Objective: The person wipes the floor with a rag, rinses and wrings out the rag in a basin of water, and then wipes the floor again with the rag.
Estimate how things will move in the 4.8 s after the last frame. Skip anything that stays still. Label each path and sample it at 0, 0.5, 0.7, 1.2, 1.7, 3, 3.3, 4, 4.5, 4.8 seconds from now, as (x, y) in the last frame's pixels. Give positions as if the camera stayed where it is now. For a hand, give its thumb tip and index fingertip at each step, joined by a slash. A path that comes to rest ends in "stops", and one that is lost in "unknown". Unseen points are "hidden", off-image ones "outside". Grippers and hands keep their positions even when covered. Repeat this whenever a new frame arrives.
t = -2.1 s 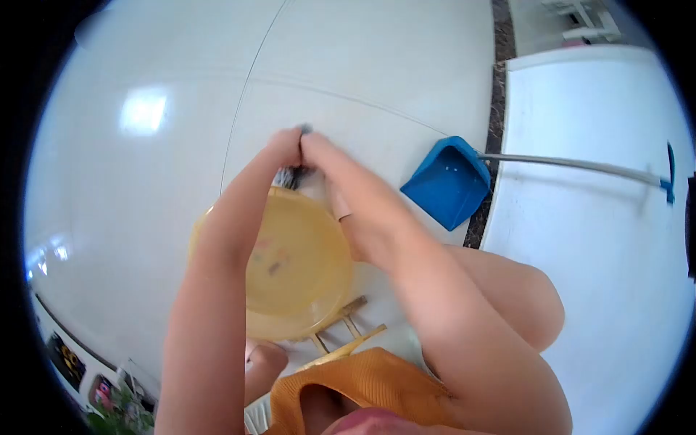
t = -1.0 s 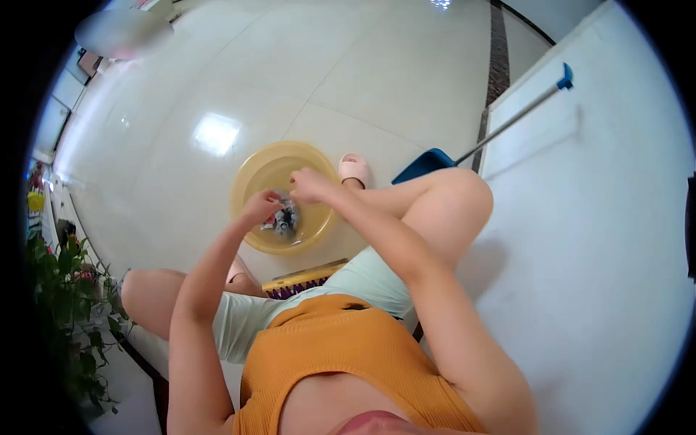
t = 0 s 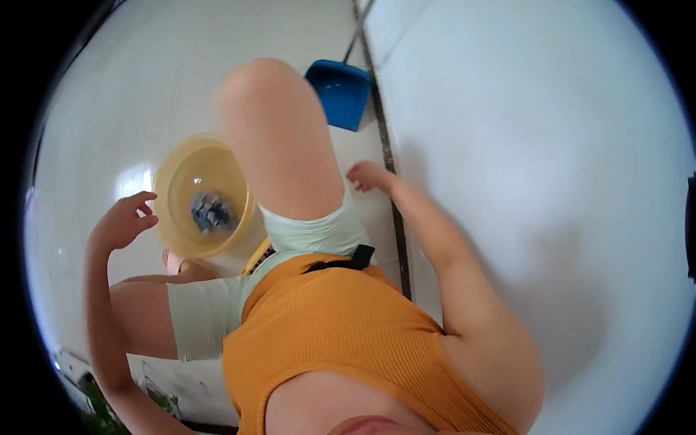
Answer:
blue long-handled dustpan: (340, 94) (340, 94) (340, 94) (340, 94) (340, 94) (310, 51) (301, 18) (319, 34) (307, 30) (307, 30)
small wooden folding stool: (259, 258) (264, 248) (268, 243) (258, 268) (250, 270) stops
left hand: (153, 220)/(153, 198) (248, 242)/(255, 243) (266, 243)/(272, 257) (269, 281)/(274, 290) (236, 257)/(237, 238) (163, 216)/(169, 198) (166, 231)/(173, 201) (168, 208)/(173, 187) (165, 206)/(170, 183) (171, 279)/(171, 249)
right hand: (348, 180)/(351, 182) (340, 210)/(346, 212) (325, 198)/(331, 201) (293, 197)/(298, 199) (374, 211)/(378, 212) outside outside outside (260, 68)/(266, 72) (227, 182)/(248, 175)

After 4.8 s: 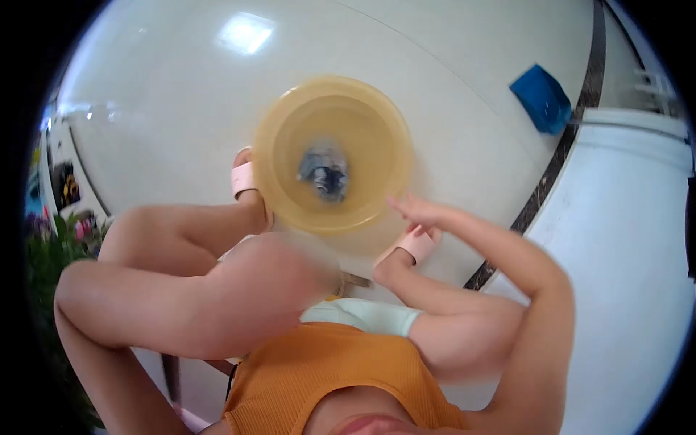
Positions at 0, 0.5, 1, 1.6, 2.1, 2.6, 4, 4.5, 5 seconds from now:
blue-gray checkered rag: (323, 172) (323, 172) (323, 172) (323, 172) (323, 172) (323, 172) (271, 134) (295, 137) (312, 137)
yellow plastic basin: (332, 154) (325, 149) (303, 126) (297, 124) stops
left hand: (283, 320)/(302, 280) (221, 358)/(246, 338) (204, 345)/(219, 326) (213, 331)/(222, 312) (248, 266)/(254, 220) (152, 172)/(163, 135) (246, 117)/(253, 117) (281, 154)/(293, 137) (294, 126)/(288, 105)
right hand: (387, 199)/(402, 196) (356, 202)/(356, 202) (299, 186)/(300, 179) (281, 183)/(276, 180) (307, 214)/(303, 209) (307, 185)/(302, 194) (284, 143)/(291, 138) (289, 116)/(288, 119) (313, 108)/(327, 110)

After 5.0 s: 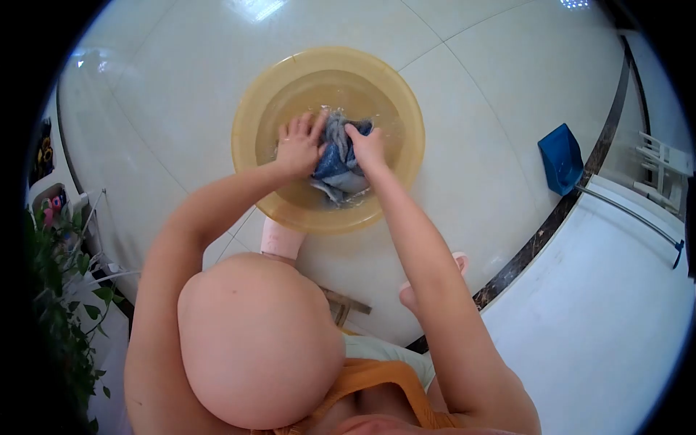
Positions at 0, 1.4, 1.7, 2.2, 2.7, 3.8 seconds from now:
blue-gray checkered rag: (340, 161) (318, 150) (331, 152) (337, 158) (331, 152) (342, 146)
left hand: (324, 144)/(322, 117) (320, 139)/(318, 111) (360, 167)/(346, 146) (319, 137)/(318, 118) (338, 144)/(333, 125) (338, 138)/(335, 116)
right hand: (350, 128)/(362, 131) (352, 150)/(328, 164) (350, 138)/(317, 139) (347, 156)/(360, 143) (353, 139)/(341, 140) (360, 148)/(342, 161)

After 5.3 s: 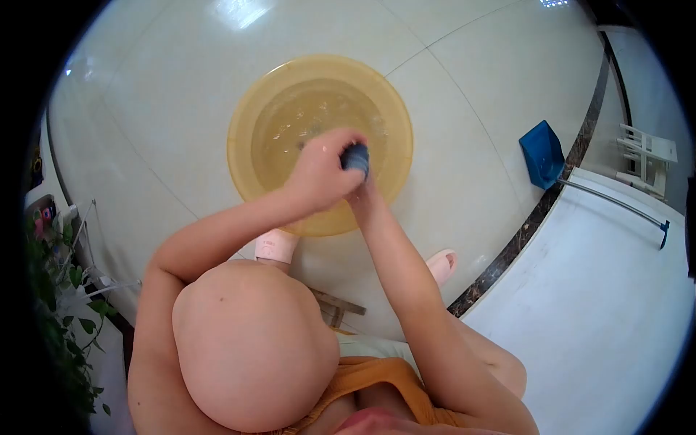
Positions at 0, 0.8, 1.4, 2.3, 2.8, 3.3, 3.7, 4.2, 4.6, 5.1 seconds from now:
blue-gray checkered rag: (355, 160) (325, 147) (319, 150) (314, 162) (314, 169) (296, 169) (267, 179) (437, 392) (429, 293) (486, 318)
left hand: (352, 167)/(362, 139) (327, 142)/(337, 148) (328, 139)/(334, 150) (329, 183)/(322, 177) (324, 189)/(319, 174) (291, 150)/(299, 153) outside/(248, 30) unknown
right hand: (358, 138)/(336, 137) (355, 120)/(344, 112) (304, 127)/(302, 127) (324, 153)/(325, 150) (305, 142)/(317, 145) (310, 184)/(310, 148) (294, 216)/(299, 182) (277, 317)/(352, 253) (493, 309)/(489, 282) (548, 326)/(553, 317)

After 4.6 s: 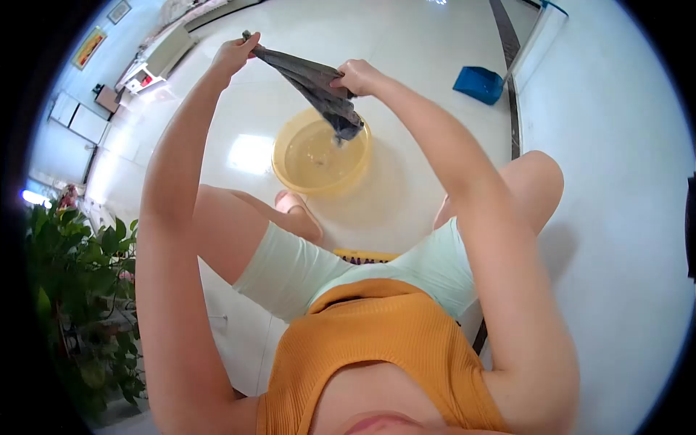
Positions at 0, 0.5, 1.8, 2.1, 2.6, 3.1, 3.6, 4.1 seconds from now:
blue-gray checkered rag: (321, 89) (385, 98) (397, 202) (399, 199) (398, 186) (402, 128) (409, 169) (429, 168)
left hand: (259, 36)/(259, 48) (334, 56)/(333, 65) (394, 200)/(359, 215) (394, 200)/(358, 205) (402, 174)/(367, 166) (406, 115)/(393, 102) (410, 167)/(417, 160) (450, 168)/(430, 141)
right hand: (338, 74)/(334, 74) (420, 71)/(443, 75) (408, 210)/(431, 186) (405, 208)/(428, 194) (404, 186)/(436, 193) (405, 121)/(433, 128) (410, 183)/(417, 170) (444, 175)/(466, 190)

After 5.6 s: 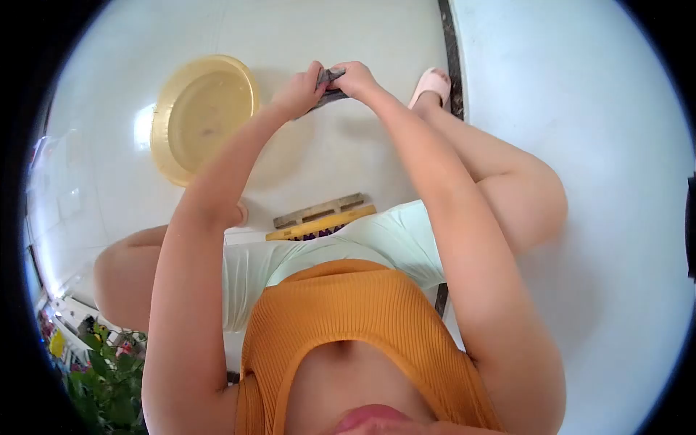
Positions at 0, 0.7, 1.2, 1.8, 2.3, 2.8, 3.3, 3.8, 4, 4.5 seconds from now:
blue-gray checkered rag: (328, 87) (326, 86) (317, 134) (319, 140) (293, 57) (292, 6) (384, 65) (381, 97) (407, 53) (414, 30)
left hand: (326, 84)/(318, 74) (330, 73)/(320, 71) (307, 176)/(302, 171) (333, 155)/(292, 145) (309, 57)/(265, 61) (297, 15)/(284, 0) (372, 74)/(390, 62) (399, 108)/(373, 78) (423, 63)/(396, 37) (425, 23)/(429, 11)
right hand: (330, 84)/(329, 81) (334, 80)/(343, 70) (321, 172)/(323, 160) (337, 152)/(355, 144) (308, 52)/(327, 45) (303, 13)/(309, 14) (375, 80)/(384, 80) (400, 114)/(411, 120) (426, 67)/(436, 70) (432, 22)/(433, 19)

